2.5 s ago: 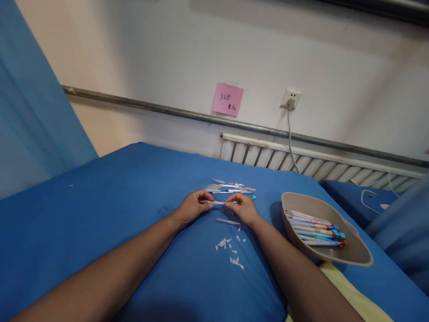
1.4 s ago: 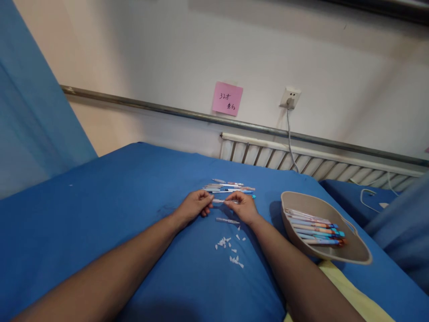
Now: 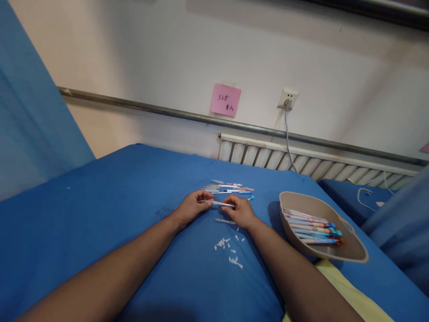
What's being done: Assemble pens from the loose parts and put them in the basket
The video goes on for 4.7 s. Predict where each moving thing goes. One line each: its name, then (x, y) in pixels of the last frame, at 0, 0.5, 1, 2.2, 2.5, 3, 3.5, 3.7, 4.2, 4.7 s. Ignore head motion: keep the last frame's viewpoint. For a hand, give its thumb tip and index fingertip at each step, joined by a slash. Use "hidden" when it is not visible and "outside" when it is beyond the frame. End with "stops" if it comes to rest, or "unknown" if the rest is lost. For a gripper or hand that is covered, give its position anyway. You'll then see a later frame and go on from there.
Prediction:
white pen: (219, 203) (230, 197) (305, 220) hidden hidden hidden hidden hidden hidden hidden
translucent pen front section: hidden hidden hidden hidden (212, 192) (211, 197) (208, 184) (204, 183) (212, 191) (206, 196)
white ink refill: hidden hidden hidden (227, 191) (221, 192) (220, 200) (224, 192) (229, 187) (231, 190) (222, 196)
left hand: (215, 204)/(213, 199) (211, 195)/(216, 190) (215, 196)/(215, 192) (208, 193)/(212, 187) (207, 194)/(210, 190) (210, 199)/(211, 198) (207, 186)/(207, 189) (204, 184)/(206, 187) (211, 193)/(211, 193) (212, 198)/(212, 197)
right hand: (222, 207)/(222, 206) (234, 202)/(232, 200) (316, 225)/(311, 224) (243, 194)/(238, 189) (229, 198)/(223, 192) (229, 200)/(227, 200) (232, 198)/(229, 198) (235, 191)/(233, 194) (243, 185)/(241, 191) (231, 192)/(227, 195)

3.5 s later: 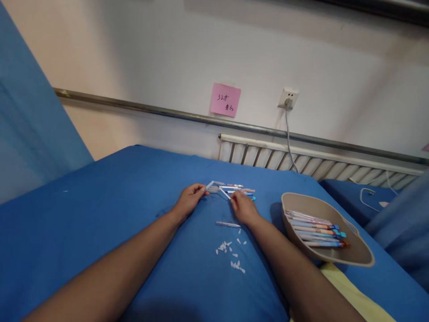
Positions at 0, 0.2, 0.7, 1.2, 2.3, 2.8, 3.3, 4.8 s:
translucent pen front section: (208, 186) (205, 184) (213, 193) (207, 198) (216, 201) (213, 193) (208, 196) (209, 193)
white ink refill: (225, 193) (230, 189) (232, 191) (223, 197) (224, 196) (219, 185) (214, 182) (214, 182)
light blue pen barrel: hidden hidden hidden hidden hidden (242, 193) (245, 197) (248, 201)
left hand: (208, 188)/(208, 191) (204, 185)/(206, 189) (212, 195)/(212, 195) (213, 200)/(213, 199) (219, 206)/(220, 206) (216, 199)/(217, 197) (214, 195)/(217, 192) (213, 195)/(215, 193)
right hand: (233, 200)/(230, 200) (237, 192)/(235, 196) (244, 186)/(242, 192) (232, 193)/(228, 197) (249, 186)/(242, 189) (248, 197)/(246, 193) (247, 198)/(246, 194) (249, 202)/(247, 198)

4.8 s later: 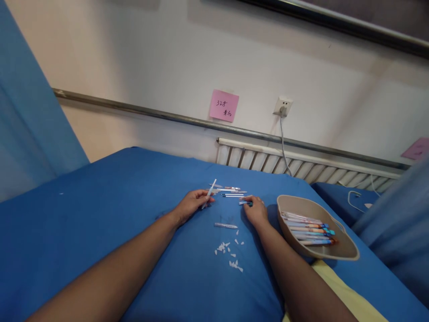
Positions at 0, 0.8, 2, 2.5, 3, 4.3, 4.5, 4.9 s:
translucent pen front section: (208, 195) (214, 199) (211, 208) (212, 206) (216, 206) (211, 204) (213, 205) (216, 193)
white ink refill: (213, 184) (222, 196) hidden hidden hidden hidden hidden hidden
light blue pen barrel: (245, 203) (236, 195) (224, 207) (227, 206) (226, 206) (227, 205) (228, 205) (224, 186)
left hand: (213, 197)/(214, 195) (216, 204)/(218, 203) (219, 211)/(222, 210) (221, 208)/(222, 204) (220, 203)/(218, 205) (220, 208)/(217, 204) (222, 209)/(220, 207) (217, 196)/(218, 198)
right hand: (246, 204)/(244, 200) (245, 197)/(241, 198) (230, 208)/(227, 207) (230, 208)/(228, 207) (232, 207)/(229, 206) (229, 207)/(226, 206) (228, 208)/(226, 204) (252, 189)/(247, 193)

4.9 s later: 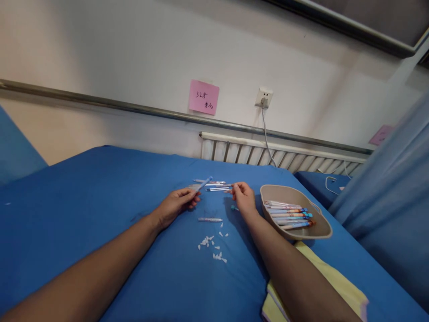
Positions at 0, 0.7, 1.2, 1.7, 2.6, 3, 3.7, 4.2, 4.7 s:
translucent pen front section: (197, 191) (196, 199) (201, 204) stops
light blue pen barrel: (206, 182) (204, 191) (213, 197) (210, 196) (211, 199) stops
turquoise pen topper: (234, 207) (228, 201) (225, 189) (224, 191) stops
left hand: (198, 193)/(200, 195) (202, 201)/(202, 199) (205, 208)/(206, 207) stops
right hand: (235, 184)/(231, 188) (228, 200)/(229, 198) (225, 189)/(226, 186) (223, 193)/(224, 189) (226, 195)/(225, 198) (223, 194)/(226, 203) (222, 192)/(224, 204) (227, 190)/(221, 195) (224, 192)/(224, 197)

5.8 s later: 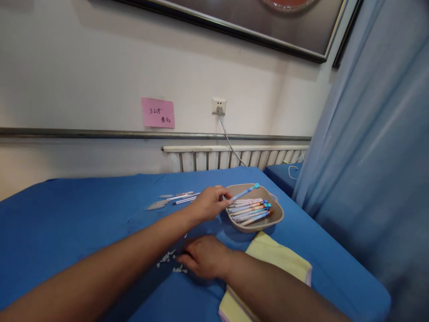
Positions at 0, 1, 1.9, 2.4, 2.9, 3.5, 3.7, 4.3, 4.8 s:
light blue pen barrel: (245, 192) (256, 202) hidden hidden hidden hidden hidden hidden hidden
turquoise pen topper: (256, 186) (269, 201) (263, 211) stops
white ink refill: hidden hidden (180, 206) (180, 206) (180, 206) (180, 208) (179, 209) (182, 217) (178, 219)
left hand: (232, 202)/(233, 201) (249, 206)/(248, 203) unknown
right hand: (177, 262)/(181, 260) (181, 264)/(168, 253) (195, 232)/(196, 238) (194, 233)/(195, 240) (191, 223)/(187, 217) (189, 214)/(186, 208) (189, 214)/(186, 208) (189, 215)/(188, 211) (187, 219)/(186, 218)

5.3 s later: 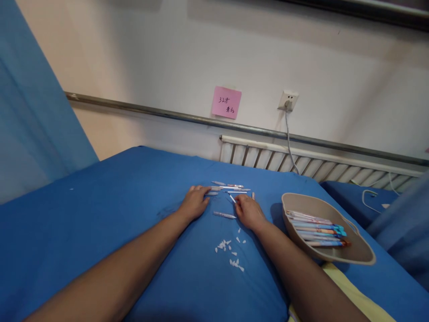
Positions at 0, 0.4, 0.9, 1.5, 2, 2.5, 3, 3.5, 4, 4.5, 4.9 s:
white ink refill: (233, 199) (232, 199) (234, 195) (231, 200) (230, 200) (230, 200) (228, 204) (230, 212) (234, 215) (235, 215) (221, 184)
translucent pen front section: (212, 193) (210, 198) (212, 193) (212, 192) (212, 193) (214, 194) (214, 198) (221, 204) (223, 207) (223, 215) (214, 192)
left hand: (209, 198)/(213, 191) (210, 199)/(211, 196) (218, 195)/(216, 194) (219, 195)/(215, 194) (219, 195)/(216, 195) (220, 193)/(215, 198) (221, 196)/(215, 203) (230, 205)/(223, 209) (233, 210)/(228, 211) (232, 220)/(233, 219) (219, 194)/(219, 193)
right hand: (237, 204)/(235, 201) (237, 201)/(235, 202) (237, 195)/(237, 200) (234, 199)/(235, 204) (234, 199)/(235, 205) (234, 200)/(235, 205) (232, 202)/(234, 208) (234, 198)/(232, 204) (245, 192)/(235, 198) (251, 187)/(239, 193) (230, 212)/(231, 209)

